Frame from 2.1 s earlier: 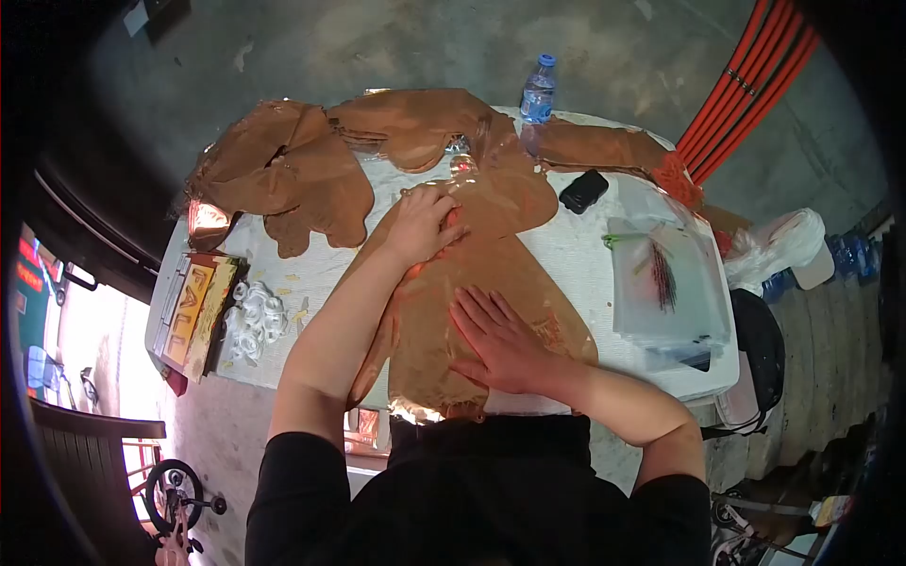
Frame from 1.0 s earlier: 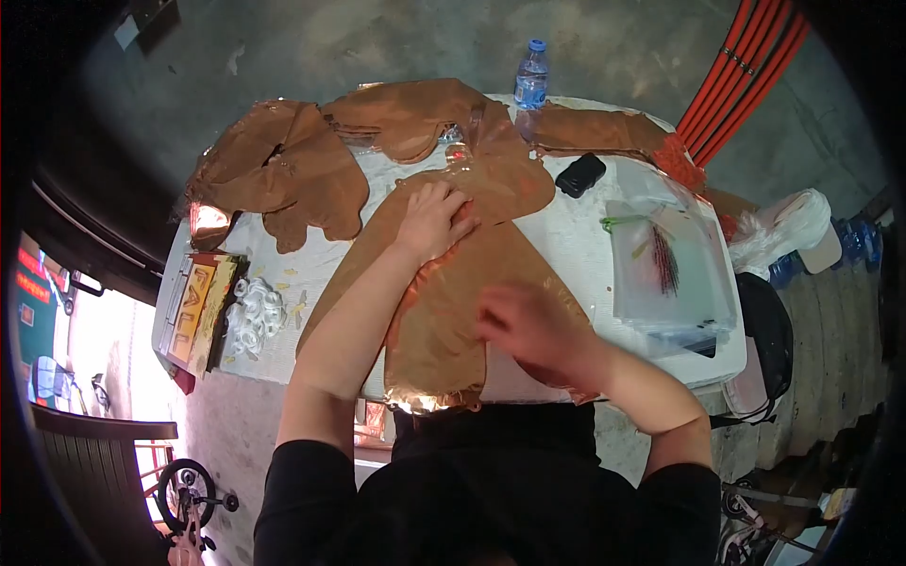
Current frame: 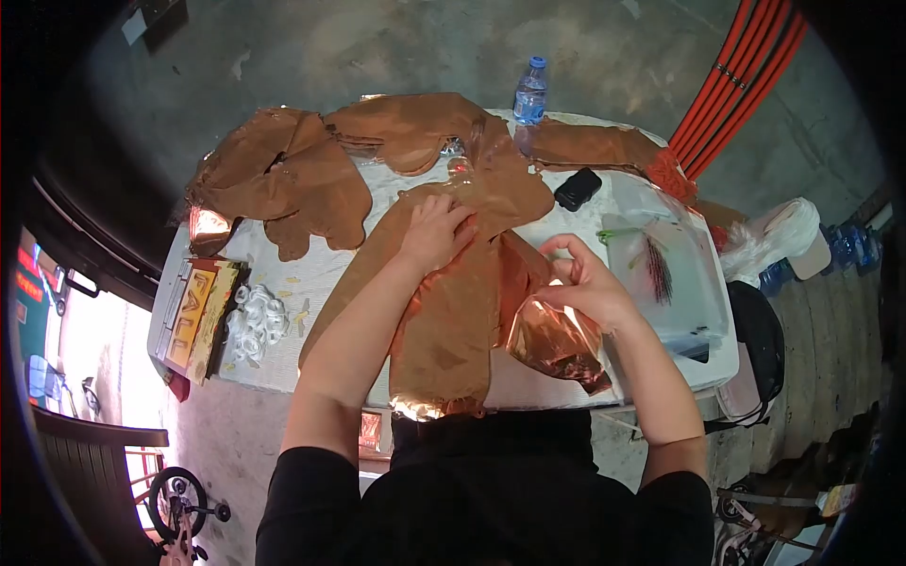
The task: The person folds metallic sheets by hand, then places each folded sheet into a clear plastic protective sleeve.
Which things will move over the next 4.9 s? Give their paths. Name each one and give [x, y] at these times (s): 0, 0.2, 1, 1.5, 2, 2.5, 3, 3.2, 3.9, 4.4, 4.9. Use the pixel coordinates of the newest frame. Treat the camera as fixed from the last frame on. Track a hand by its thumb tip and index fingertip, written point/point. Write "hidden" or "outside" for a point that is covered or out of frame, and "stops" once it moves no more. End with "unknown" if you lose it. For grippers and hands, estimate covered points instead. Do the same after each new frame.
copper foil balloon sheet: [462, 279] [456, 283] [444, 287] [441, 286] [436, 290] [439, 292] [435, 296] [434, 292] [437, 287] [434, 283] [412, 301]
left hand: [472, 232]/[473, 210] [472, 232]/[471, 212] [468, 231]/[467, 215] [450, 235]/[454, 233] [456, 232]/[449, 232] [457, 229]/[450, 231] [454, 228]/[453, 227] [449, 206]/[452, 199] [477, 212]/[476, 191] [455, 172]/[450, 156] [347, 338]/[335, 313]
right hand: [542, 296]/[541, 257] [488, 306]/[477, 280] [496, 223]/[501, 215] [429, 223]/[435, 189] [452, 289]/[468, 238] [472, 297]/[469, 249] [457, 320]/[459, 267] [456, 322]/[458, 268] [455, 326]/[457, 270] [455, 329]/[456, 272] [455, 344]/[456, 267]

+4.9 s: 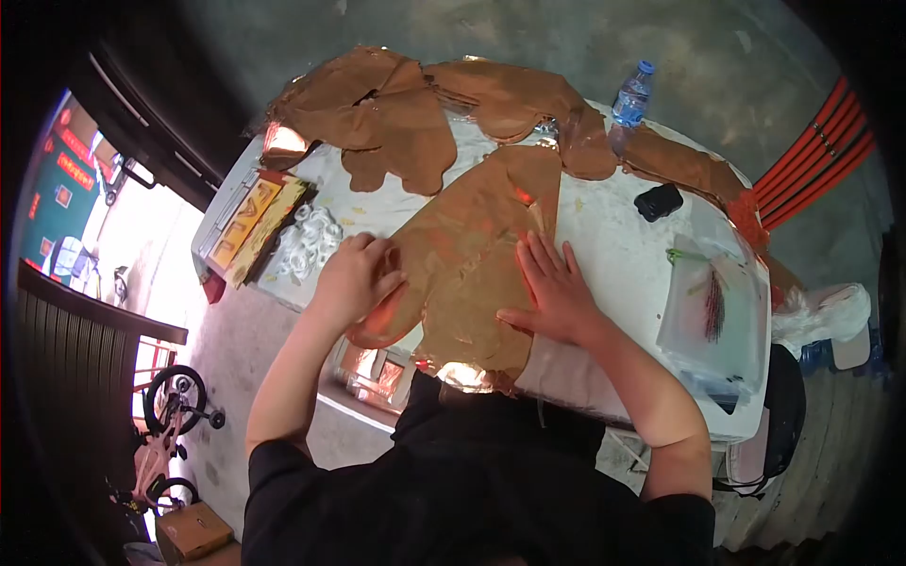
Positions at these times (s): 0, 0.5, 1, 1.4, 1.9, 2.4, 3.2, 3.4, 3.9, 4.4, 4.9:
copper foil balloon sheet: [474, 260] [472, 265] [495, 269] stops
left hand: [399, 278]/[393, 252] [362, 308]/[350, 298] [482, 366]/[491, 331] [472, 349]/[473, 332] [473, 304]/[484, 252] [477, 307]/[485, 252] [476, 312]/[487, 254] [476, 314]/[487, 256] [475, 302]/[487, 245] [477, 247]/[478, 201] [479, 246]/[487, 202]

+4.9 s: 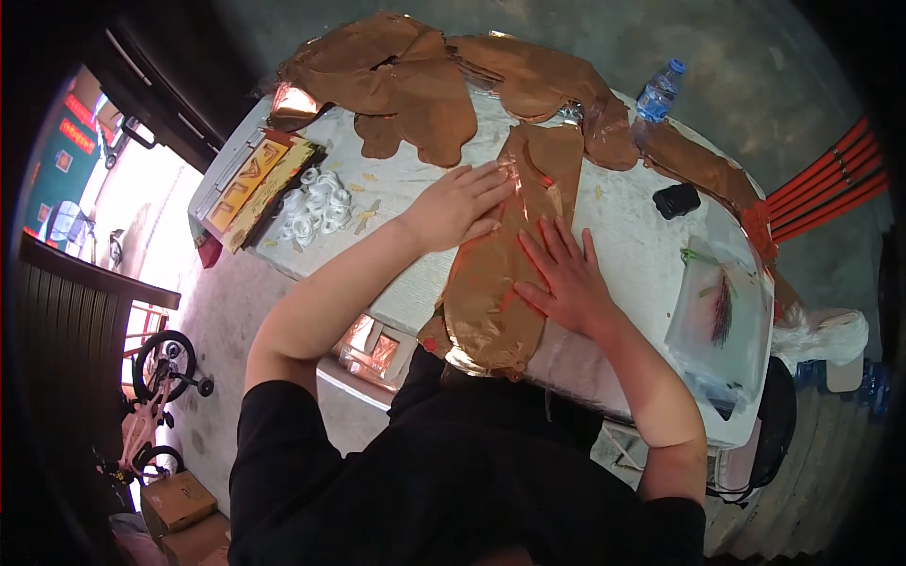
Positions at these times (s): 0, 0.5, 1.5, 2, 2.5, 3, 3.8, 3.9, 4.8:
copper foil balloon sheet: [508, 250] [503, 252] [504, 279] [506, 280] [518, 216] [523, 203] stops
left hand: [496, 225]/[508, 179] [429, 347]/[452, 306] [447, 302]/[470, 292] [450, 293]/[472, 283] [475, 247]/[465, 253] [481, 234]/[476, 212] [497, 286]/[515, 249] [496, 287]/[515, 249] [463, 219]/[490, 204]
right hand: [520, 286]/[526, 231] [521, 288]/[526, 233] [524, 316]/[522, 262] [544, 309]/[518, 285] [541, 253]/[546, 266] [544, 232]/[549, 242] [560, 219]/[565, 223] [558, 219]/[571, 208] unknown

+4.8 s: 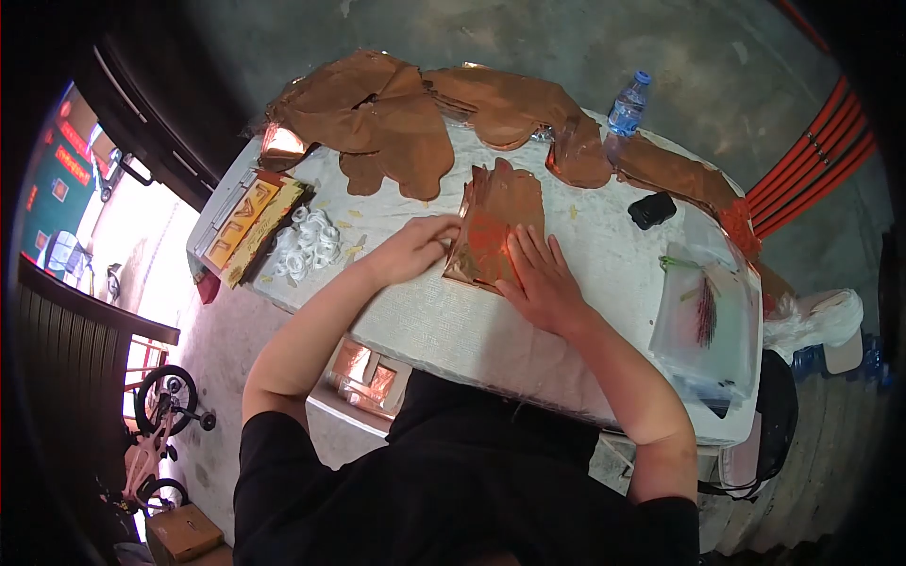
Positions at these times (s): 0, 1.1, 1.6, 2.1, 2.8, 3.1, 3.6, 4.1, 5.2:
left hand: [443, 249]/[468, 233] [464, 257]/[461, 231] [461, 244]/[464, 205] [454, 242]/[458, 226] [460, 248]/[457, 225] [458, 258]/[460, 224] [443, 297]/[467, 265] [425, 257]/[439, 240] [464, 218]/[461, 191]

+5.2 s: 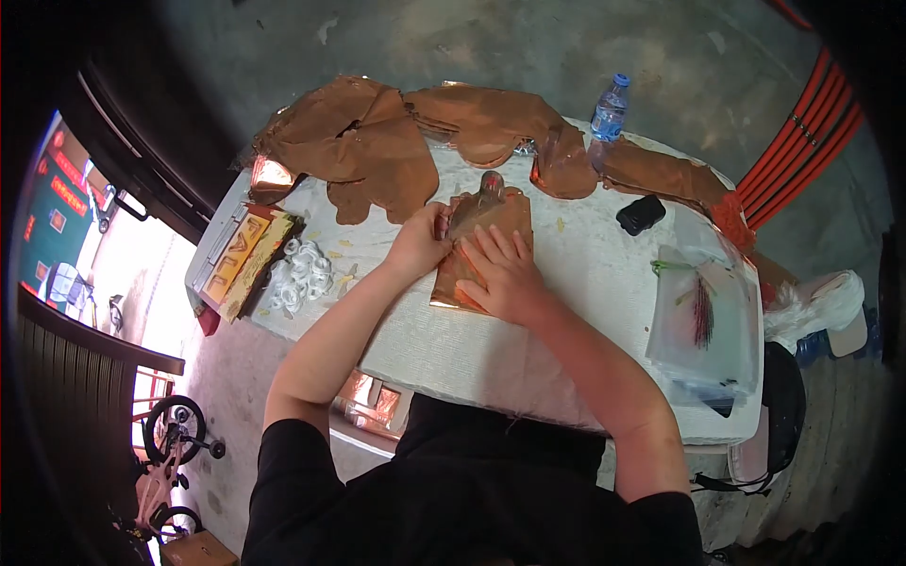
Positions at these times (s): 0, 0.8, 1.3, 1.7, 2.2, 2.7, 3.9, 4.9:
copper foil balloon sheet: [484, 249] [486, 252] [487, 250] [493, 257] [495, 262] [494, 282] [492, 298] [486, 297]
left hand: [452, 240]/[447, 213] [449, 229]/[445, 230] [451, 229]/[443, 233] [460, 234]/[450, 236] [458, 244]/[449, 244] [452, 253]/[449, 250] [453, 286]/[459, 277] [443, 284]/[461, 274]
right hand: [463, 285]/[467, 239] [474, 258]/[483, 226] [536, 231]/[537, 229] [529, 239]/[531, 242] [532, 243]/[534, 244] [540, 260]/[536, 254] [552, 263]/[539, 259] [494, 295]/[502, 250]

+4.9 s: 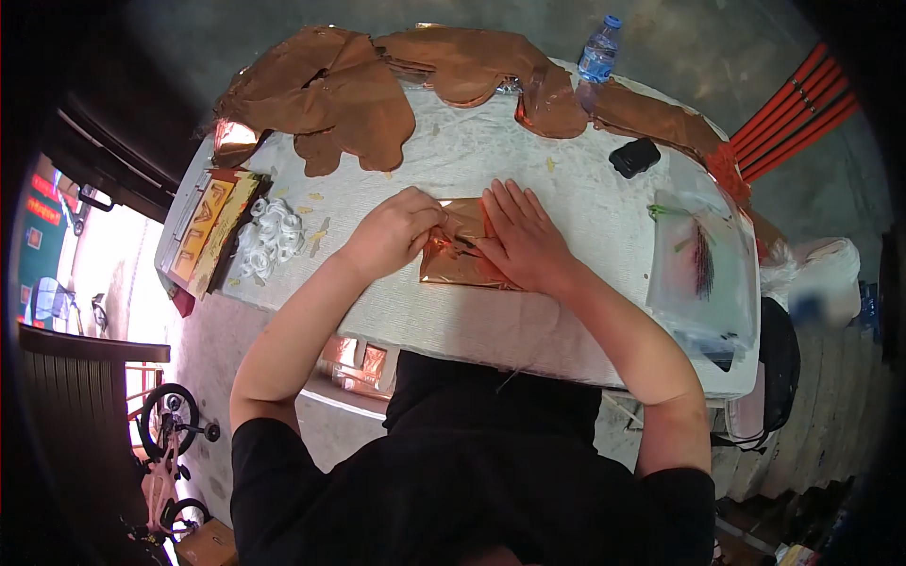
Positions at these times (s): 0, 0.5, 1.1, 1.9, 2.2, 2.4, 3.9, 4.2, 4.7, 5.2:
left hand: [425, 231]/[445, 219] [415, 203]/[424, 191] [453, 283]/[468, 213] [468, 265]/[484, 210] [467, 282]/[480, 239] [465, 282]/[475, 244] [474, 274]/[466, 263] [463, 276]/[471, 265] [467, 272]/[464, 264] [433, 271]/[448, 248]
right hand: [481, 241]/[489, 192] [481, 241]/[489, 191] [474, 254]/[490, 190] [471, 264]/[488, 193] [477, 247]/[488, 194] [477, 246]/[489, 194] [475, 250]/[489, 194] [474, 249]/[490, 193] [477, 250]/[490, 193] [472, 259]/[488, 192]

